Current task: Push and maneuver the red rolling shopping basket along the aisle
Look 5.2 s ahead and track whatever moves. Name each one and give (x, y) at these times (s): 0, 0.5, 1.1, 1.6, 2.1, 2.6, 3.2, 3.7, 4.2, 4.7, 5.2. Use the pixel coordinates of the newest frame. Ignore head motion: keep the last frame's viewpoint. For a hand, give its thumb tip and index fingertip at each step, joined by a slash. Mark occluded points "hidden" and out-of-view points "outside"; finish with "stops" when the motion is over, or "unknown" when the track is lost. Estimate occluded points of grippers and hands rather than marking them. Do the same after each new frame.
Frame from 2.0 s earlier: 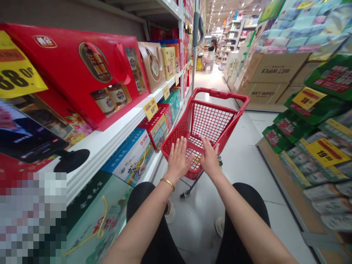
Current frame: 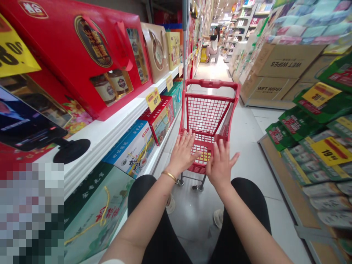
red plastic shopping cart: (207, 123) (204, 122) (194, 119) (190, 125) (187, 130) (189, 133) (191, 128) (189, 126) (191, 126) (188, 122) (189, 120)
left hand: (202, 153)/(196, 134) (216, 167)/(205, 140) (216, 171)/(203, 142) (197, 172)/(184, 146) (195, 177)/(182, 150) (195, 182)/(180, 151) (199, 175)/(182, 145) (198, 172)/(181, 144) (195, 169)/(179, 144) (191, 172)/(177, 144) (194, 170)/(184, 147)
right hand: (211, 159)/(213, 144) (207, 160)/(209, 146) (206, 154)/(203, 143) (192, 169)/(187, 159) (191, 171)/(188, 162) (191, 176)/(188, 169) (198, 166)/(196, 154) (190, 166)/(187, 152) (192, 163)/(191, 149) (191, 163)/(188, 149) (193, 160)/(195, 145)

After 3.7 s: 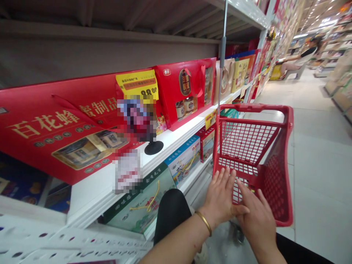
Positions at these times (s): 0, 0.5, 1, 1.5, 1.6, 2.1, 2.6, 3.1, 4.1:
red plastic shopping cart: (251, 156) (254, 157) (251, 152) (252, 150) stops
left hand: (257, 218)/(236, 173) (253, 212)/(234, 172) (247, 213)/(232, 172) (251, 213)/(239, 177) (253, 214)/(241, 178) (249, 210)/(236, 176) (252, 209)/(239, 176) (238, 190)/(238, 173) (240, 191)/(236, 172)
right hand: (244, 205)/(245, 185) (248, 202)/(250, 184) (247, 201)/(246, 183) (248, 198)/(256, 182) (256, 202)/(268, 187) (260, 210)/(256, 192) (253, 202)/(254, 189) (251, 199)/(250, 184) (240, 195)/(239, 181)

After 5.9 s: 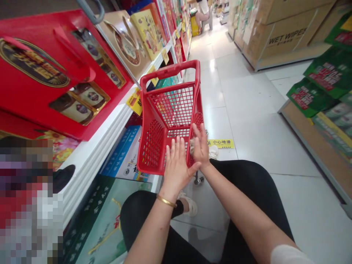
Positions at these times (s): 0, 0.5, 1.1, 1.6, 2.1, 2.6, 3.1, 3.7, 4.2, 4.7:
red plastic shopping cart: (171, 120) (174, 120) (175, 119) (176, 119) (175, 119) (178, 119) (180, 117) (180, 117) (175, 120) (171, 119)
left hand: (201, 163)/(184, 140) (195, 169)/(180, 143) (195, 172)/(178, 144) (195, 172)/(179, 145) (189, 164)/(183, 145) (185, 160)/(178, 140) (183, 160)/(176, 140) (184, 161)/(175, 141) (191, 162)/(179, 140) (189, 162)/(174, 140)
right hand: (196, 142)/(202, 127) (192, 142)/(196, 129) (188, 146)/(191, 134) unknown

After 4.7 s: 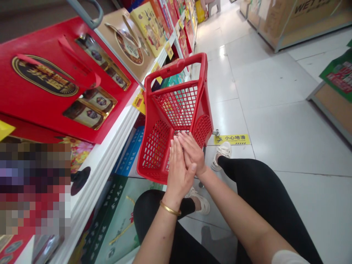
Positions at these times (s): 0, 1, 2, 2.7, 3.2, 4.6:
red plastic shopping cart: (174, 120) (163, 130) (191, 130) (203, 127) (190, 121) (183, 118)
left hand: (196, 165)/(178, 141) (201, 164)/(173, 140) (157, 159)/(149, 145) (170, 157)/(167, 143) (172, 156)/(171, 144) (172, 142)/(164, 128)
right hand: (186, 150)/(182, 139) (183, 139)/(179, 141) (174, 158)/(162, 149) (177, 155)/(166, 147) (179, 151)/(169, 143) (180, 138)/(169, 129)

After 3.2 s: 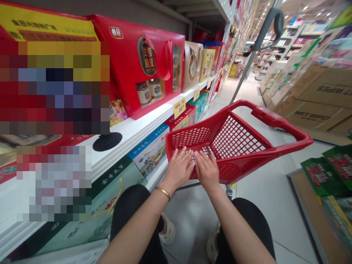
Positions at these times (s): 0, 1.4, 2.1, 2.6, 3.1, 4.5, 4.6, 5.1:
red plastic shopping cart: (227, 145) (220, 139) stops
left hand: (195, 164)/(196, 153) (200, 152)/(198, 138) (198, 153)/(198, 139) (195, 151)/(194, 137) (197, 152)/(196, 137) (196, 151)/(196, 137) (195, 152)/(196, 137) (186, 150)/(185, 136)
right hand: (202, 162)/(199, 152) (206, 153)/(204, 141) (217, 149)/(215, 140) (203, 152)/(204, 140) (208, 149)/(208, 139) (208, 149)/(206, 141) (200, 153)/(197, 144) (207, 149)/(205, 142)

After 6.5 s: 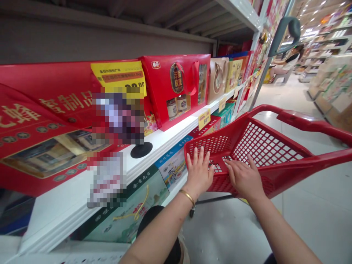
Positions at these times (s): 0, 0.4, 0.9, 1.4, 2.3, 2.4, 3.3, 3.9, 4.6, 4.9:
right hand: (231, 166)/(228, 160) (233, 163)/(231, 153) (231, 163)/(230, 153) (247, 161)/(248, 150) (221, 168)/(217, 157) (232, 165)/(229, 154) (236, 164)/(233, 153) (240, 164)/(240, 152) (228, 167)/(225, 155) (248, 160)/(245, 149)

